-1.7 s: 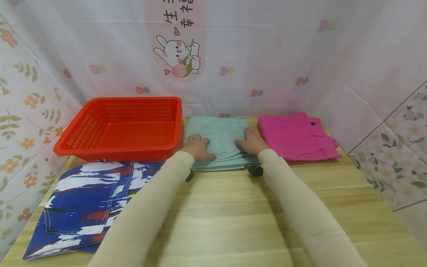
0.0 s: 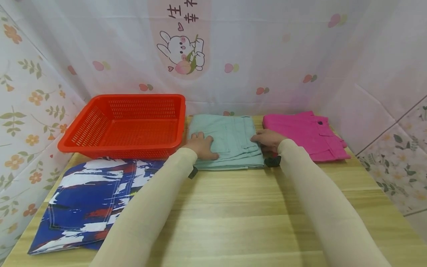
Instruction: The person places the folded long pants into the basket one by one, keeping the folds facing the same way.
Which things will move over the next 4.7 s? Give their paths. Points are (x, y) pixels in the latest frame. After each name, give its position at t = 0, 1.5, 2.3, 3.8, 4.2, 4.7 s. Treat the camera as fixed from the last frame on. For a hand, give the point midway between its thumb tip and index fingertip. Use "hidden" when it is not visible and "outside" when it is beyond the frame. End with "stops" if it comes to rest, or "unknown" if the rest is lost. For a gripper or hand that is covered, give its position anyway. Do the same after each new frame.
left hand: (217, 148) (211, 144) (194, 139) (199, 142) (202, 138) (207, 133)

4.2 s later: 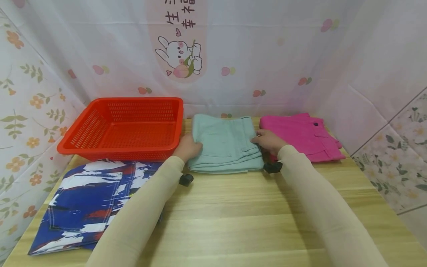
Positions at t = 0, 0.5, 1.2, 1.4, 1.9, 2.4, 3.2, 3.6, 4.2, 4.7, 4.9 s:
folded mint green pants: (225, 143) (229, 141) (229, 137) (226, 137) (221, 134) (214, 133) (205, 132) (198, 131) (190, 132) (183, 132) (179, 131)
left hand: (200, 140) (205, 135) (203, 130) (198, 129) (190, 131) (181, 132) (171, 132) (164, 131) (156, 133) (147, 133) (143, 133)
right hand: (253, 139) (256, 135) (257, 132) (256, 133) (252, 127) (249, 126) (243, 127) (237, 125) (230, 126) (222, 125) (219, 124)

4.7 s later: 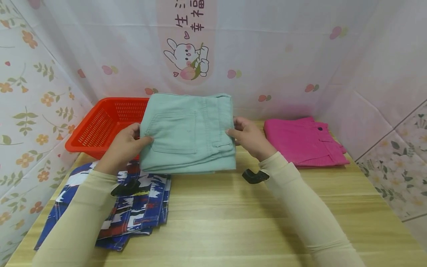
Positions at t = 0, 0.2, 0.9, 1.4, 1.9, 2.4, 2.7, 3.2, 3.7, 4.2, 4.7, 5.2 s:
folded mint green pants: (189, 133) (185, 133) (176, 128) (170, 123) (163, 116) (152, 107) (147, 105) (138, 104) (133, 108) (131, 114) (132, 119) (132, 124)
left hand: (153, 134) (150, 133) (140, 130) (134, 124) (125, 116) (114, 107) (109, 105) (100, 104) (94, 107) (94, 113) (98, 115) (104, 119)
right hand: (228, 128) (225, 127) (214, 122) (209, 117) (202, 111) (193, 104) (188, 102) (180, 102) (174, 106) (171, 111) (172, 117) (173, 119)

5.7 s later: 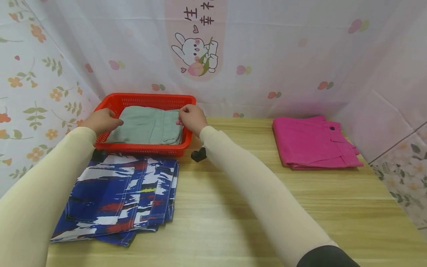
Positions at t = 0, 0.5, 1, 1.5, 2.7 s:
folded mint green pants: (145, 126) (153, 129) (147, 126) stops
left hand: (121, 121) (167, 117) (181, 133) (182, 133) (177, 133)
right hand: (180, 112) (191, 119) (192, 123) stops

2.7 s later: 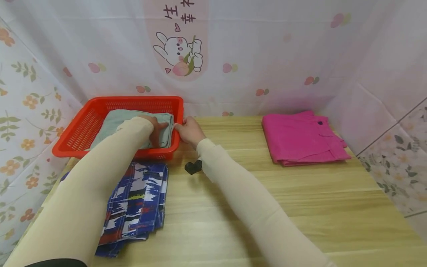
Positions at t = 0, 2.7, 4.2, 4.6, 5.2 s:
folded mint green pants: (133, 131) hidden (140, 131) (141, 130) (137, 131)

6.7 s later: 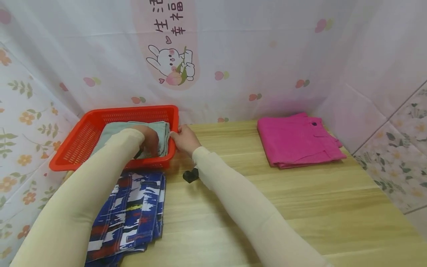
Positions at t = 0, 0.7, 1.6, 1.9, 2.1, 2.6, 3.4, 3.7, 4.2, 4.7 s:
left hand: (157, 154) (167, 148) (168, 135) (187, 119) (199, 127) (221, 155) (250, 164) (259, 163) (266, 159) (266, 149)
right hand: (174, 133) (175, 134) (199, 133) (216, 135) (226, 135) (270, 134) (327, 135) (320, 137) (319, 140) (317, 142)

